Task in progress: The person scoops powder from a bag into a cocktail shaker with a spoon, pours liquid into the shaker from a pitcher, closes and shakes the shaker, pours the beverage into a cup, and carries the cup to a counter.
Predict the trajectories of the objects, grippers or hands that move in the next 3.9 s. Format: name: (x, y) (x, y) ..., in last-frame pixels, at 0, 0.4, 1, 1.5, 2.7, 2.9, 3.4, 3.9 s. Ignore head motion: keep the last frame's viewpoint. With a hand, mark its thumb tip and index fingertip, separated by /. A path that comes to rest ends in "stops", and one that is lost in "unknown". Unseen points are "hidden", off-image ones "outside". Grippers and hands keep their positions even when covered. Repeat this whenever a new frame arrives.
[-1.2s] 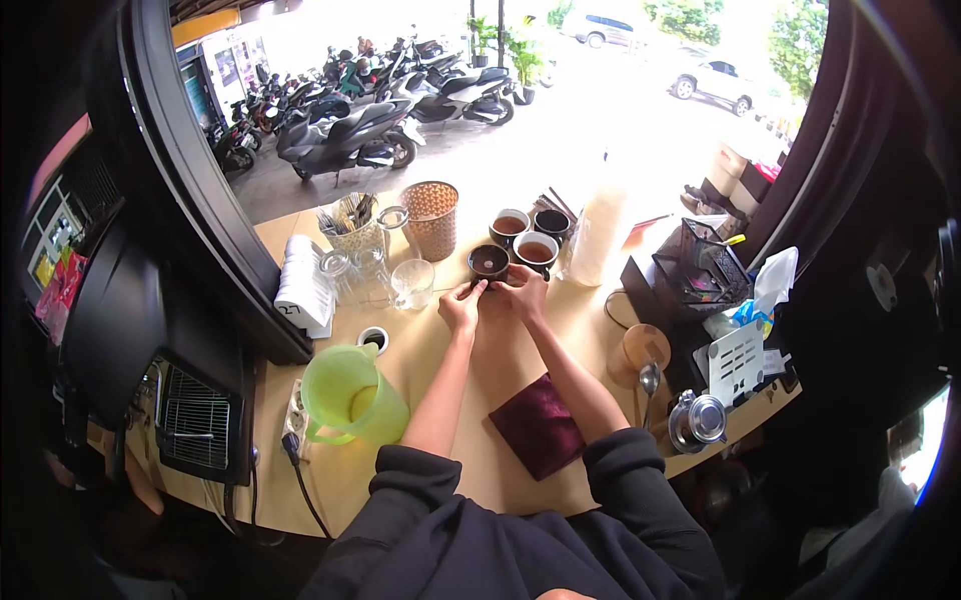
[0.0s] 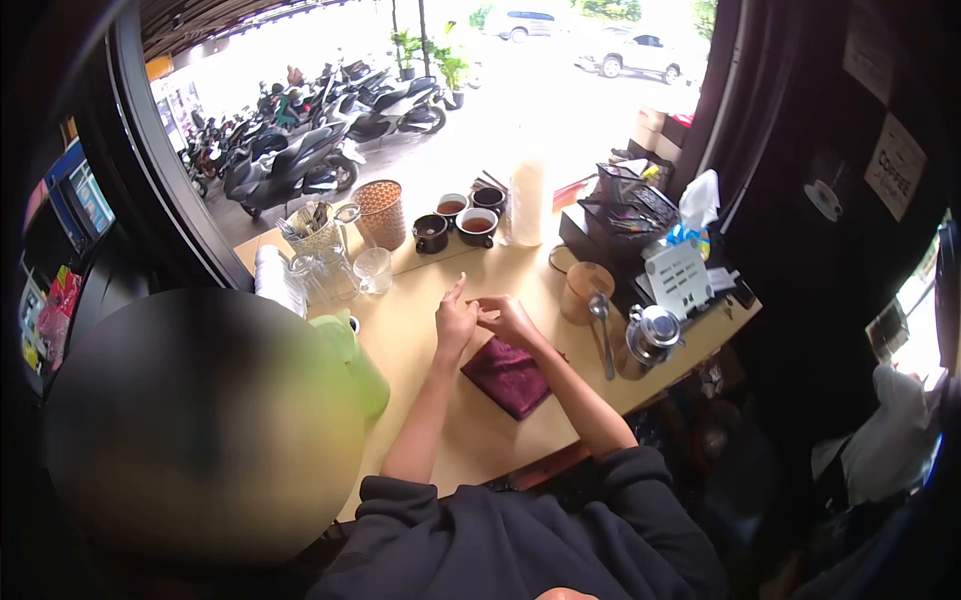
left hand: (478, 301)/(458, 275) (542, 417)/(548, 394) (491, 597)/(495, 591) outside outside unknown
right hand: (473, 319)/(473, 303) (540, 462)/(547, 444) outside outside unknown

